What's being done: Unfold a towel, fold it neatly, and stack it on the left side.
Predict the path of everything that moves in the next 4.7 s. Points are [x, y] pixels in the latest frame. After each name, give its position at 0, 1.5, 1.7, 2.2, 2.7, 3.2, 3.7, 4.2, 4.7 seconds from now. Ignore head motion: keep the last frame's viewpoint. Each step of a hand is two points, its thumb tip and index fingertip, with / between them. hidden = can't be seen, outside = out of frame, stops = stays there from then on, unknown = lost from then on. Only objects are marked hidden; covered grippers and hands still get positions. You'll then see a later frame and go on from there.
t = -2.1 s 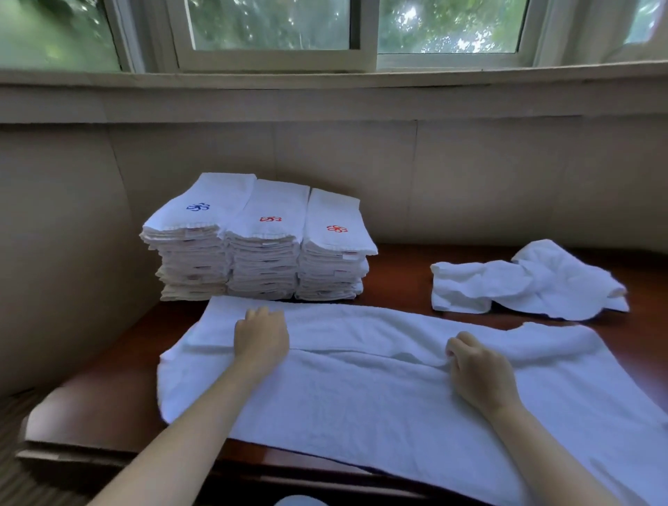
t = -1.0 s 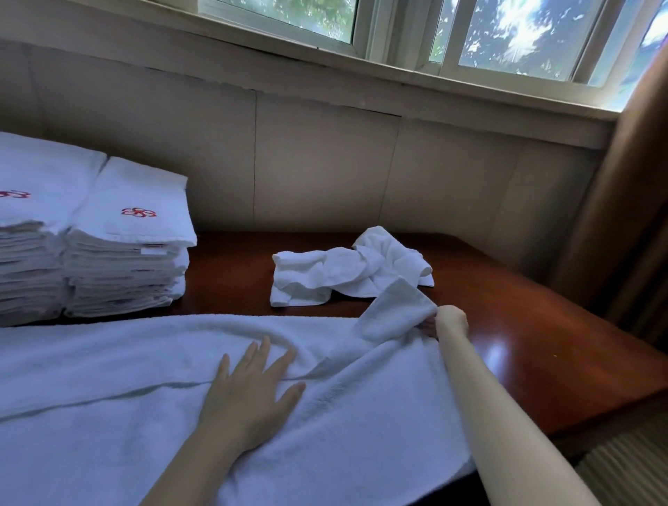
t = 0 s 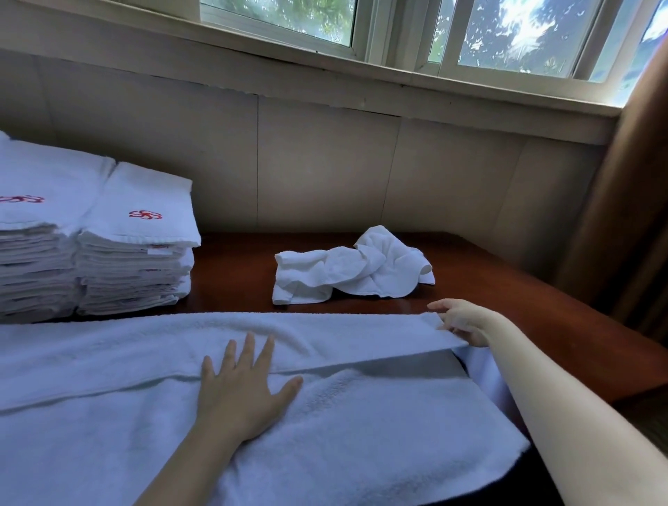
white towel with red flower logo: [188, 402] [208, 416] [200, 405] [203, 410] [205, 400] [211, 415] [227, 355] [228, 345] [218, 388]
left hand: [299, 373]/[270, 331] outside outside [154, 355]/[155, 329] outside outside outside outside [64, 368]/[50, 346]
right hand: [444, 328]/[427, 311] [205, 341]/[214, 334] [213, 339]/[223, 324] [187, 368]/[185, 337] [156, 463]/[158, 411] [236, 462]/[178, 435] [244, 307]/[247, 317] [223, 304]/[251, 311] [294, 346]/[291, 352]

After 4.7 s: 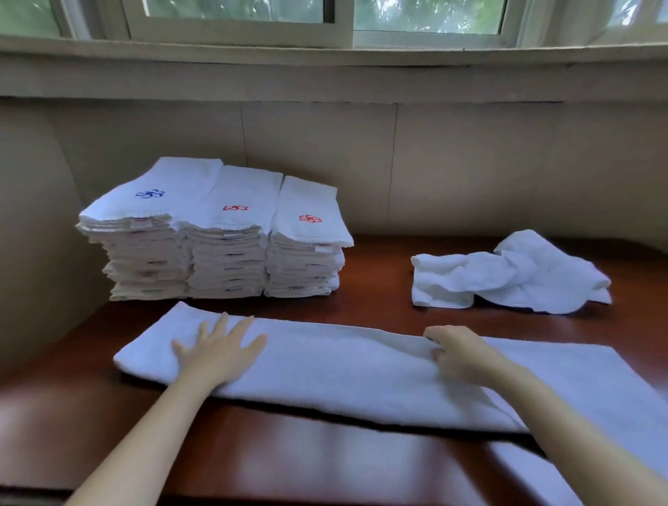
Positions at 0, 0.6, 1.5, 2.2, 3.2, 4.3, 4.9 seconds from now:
white towel with red flower logo: [371, 373] [379, 387] [372, 391] [380, 395] [410, 389] [518, 406] [453, 374]
left hand: [263, 334]/[251, 316] [399, 357]/[405, 355] [381, 329]/[388, 337] [283, 325]/[280, 326] [220, 322]/[212, 304] [438, 381]/[406, 347] [367, 333]/[327, 322]
right hand: [441, 349]/[440, 354] outside [391, 357]/[392, 350] [366, 338]/[353, 331] [333, 303]/[316, 315] outside [566, 379]/[555, 348]

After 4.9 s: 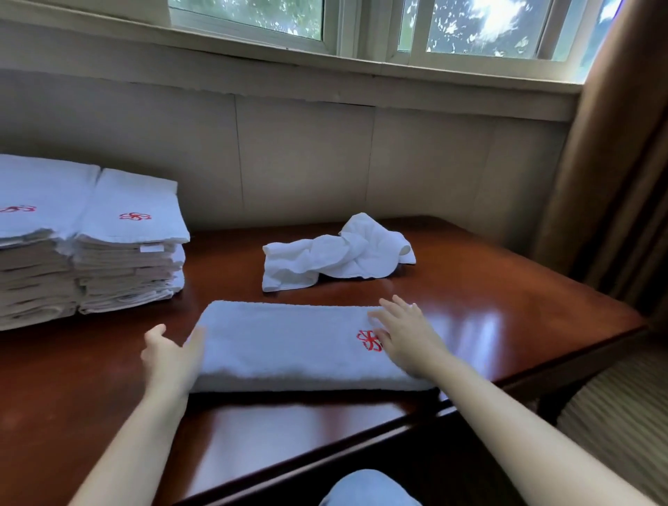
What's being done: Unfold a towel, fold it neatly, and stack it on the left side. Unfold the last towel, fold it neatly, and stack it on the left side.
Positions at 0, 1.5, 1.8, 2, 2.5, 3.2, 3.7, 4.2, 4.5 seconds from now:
white towel with red flower logo: [303, 346] [194, 327] [60, 119] [23, 172] [11, 181] stops
white towel with red flower logo: [339, 254] [339, 254] [339, 254] [339, 254] [339, 254] [339, 254] [338, 270] [294, 333] [230, 339]
left hand: [204, 327]/[161, 327] [130, 315]/[158, 268] outside outside outside [124, 239]/[136, 240] [280, 299]/[287, 278] [168, 344]/[148, 366] outside
right hand: [376, 326]/[369, 303] [222, 291]/[213, 237] [76, 75]/[76, 26] [50, 185]/[51, 193] [42, 201]/[48, 202] [271, 242]/[263, 243] [315, 291]/[314, 284] [277, 344]/[264, 339] [285, 357]/[288, 348]

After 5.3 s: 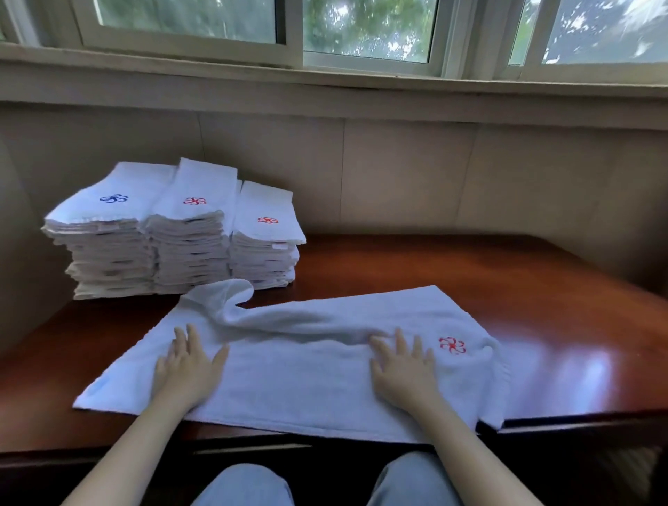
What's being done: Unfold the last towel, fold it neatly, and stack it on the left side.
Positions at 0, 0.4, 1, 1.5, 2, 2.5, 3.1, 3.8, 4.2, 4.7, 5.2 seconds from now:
white towel with red flower logo: [308, 363] [286, 375] [282, 377] [282, 380] [277, 374] [289, 371] [320, 382] [311, 361] [310, 363] [322, 365] [324, 366]
left hand: [224, 341]/[186, 324] [192, 346]/[183, 341] [360, 308]/[354, 311] [373, 330]/[364, 331] [392, 334]/[377, 329] [365, 321]/[371, 325] [268, 337]/[263, 358] [178, 307]/[170, 313] [210, 316]/[186, 291] [125, 309]/[143, 295] [127, 335]/[129, 332]
right hand: [373, 358]/[370, 336] [393, 333]/[388, 336] [446, 314]/[434, 302] [432, 338]/[447, 318] [366, 375]/[366, 347] [441, 342]/[451, 332] [436, 317]/[435, 305] [379, 280]/[377, 279] [378, 298]/[377, 275] [398, 302]/[392, 300] [414, 345]/[405, 336]

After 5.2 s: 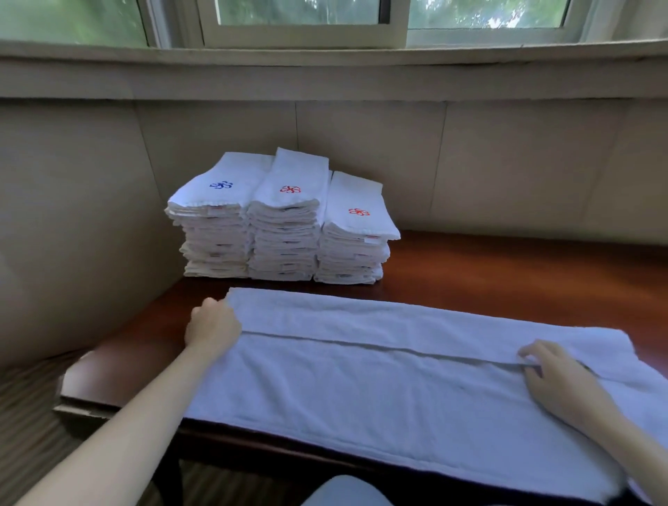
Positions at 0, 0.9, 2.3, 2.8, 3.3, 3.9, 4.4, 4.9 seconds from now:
white towel with red flower logo: [407, 376] [398, 362] [410, 368] [404, 376] [400, 374] [394, 378] [404, 370] [415, 370]
left hand: [225, 315]/[226, 313] [457, 340]/[461, 329] unknown
right hand: [533, 375]/[520, 361] [635, 379]/[643, 369] [620, 342]/[632, 335] [483, 328]/[491, 320] [419, 331]/[417, 339] [563, 349]/[570, 341] [646, 366]/[651, 347] [542, 324]/[540, 311]

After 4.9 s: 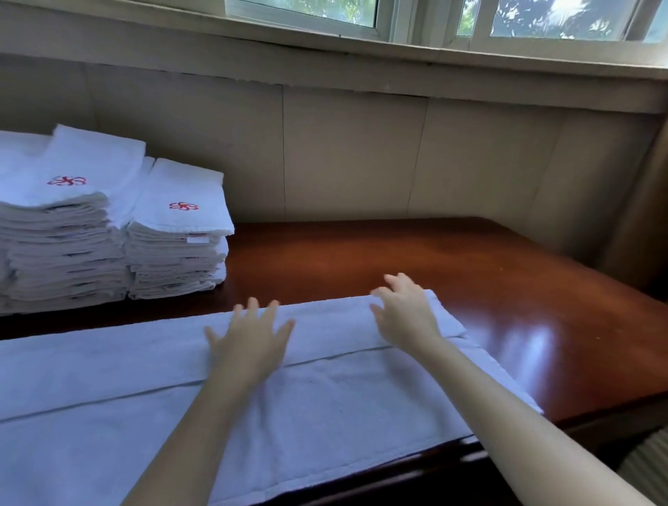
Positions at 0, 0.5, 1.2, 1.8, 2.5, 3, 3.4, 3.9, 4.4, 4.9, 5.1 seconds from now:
white towel with red flower logo: [240, 391] [240, 391] [249, 389] [247, 347] [261, 326] [258, 397] [266, 399] [245, 404] [253, 404] [253, 411] [250, 410]
left hand: [289, 318]/[275, 296] [153, 329]/[145, 309] [63, 486]/[91, 432] outside [106, 312]/[114, 308] [52, 378]/[39, 392] [56, 367]/[76, 351] [342, 341]/[347, 337] [362, 374]/[344, 334] [376, 412]/[357, 348] [346, 400]/[324, 350]
right hand: [374, 301]/[373, 288] [347, 306]/[355, 290] [222, 451]/[207, 414] [303, 313]/[312, 326] [284, 289]/[303, 296] [307, 347]/[308, 348] [285, 338]/[296, 337] [489, 376]/[454, 368] [494, 347]/[496, 354] [429, 355]/[430, 346] [398, 357]/[410, 331]

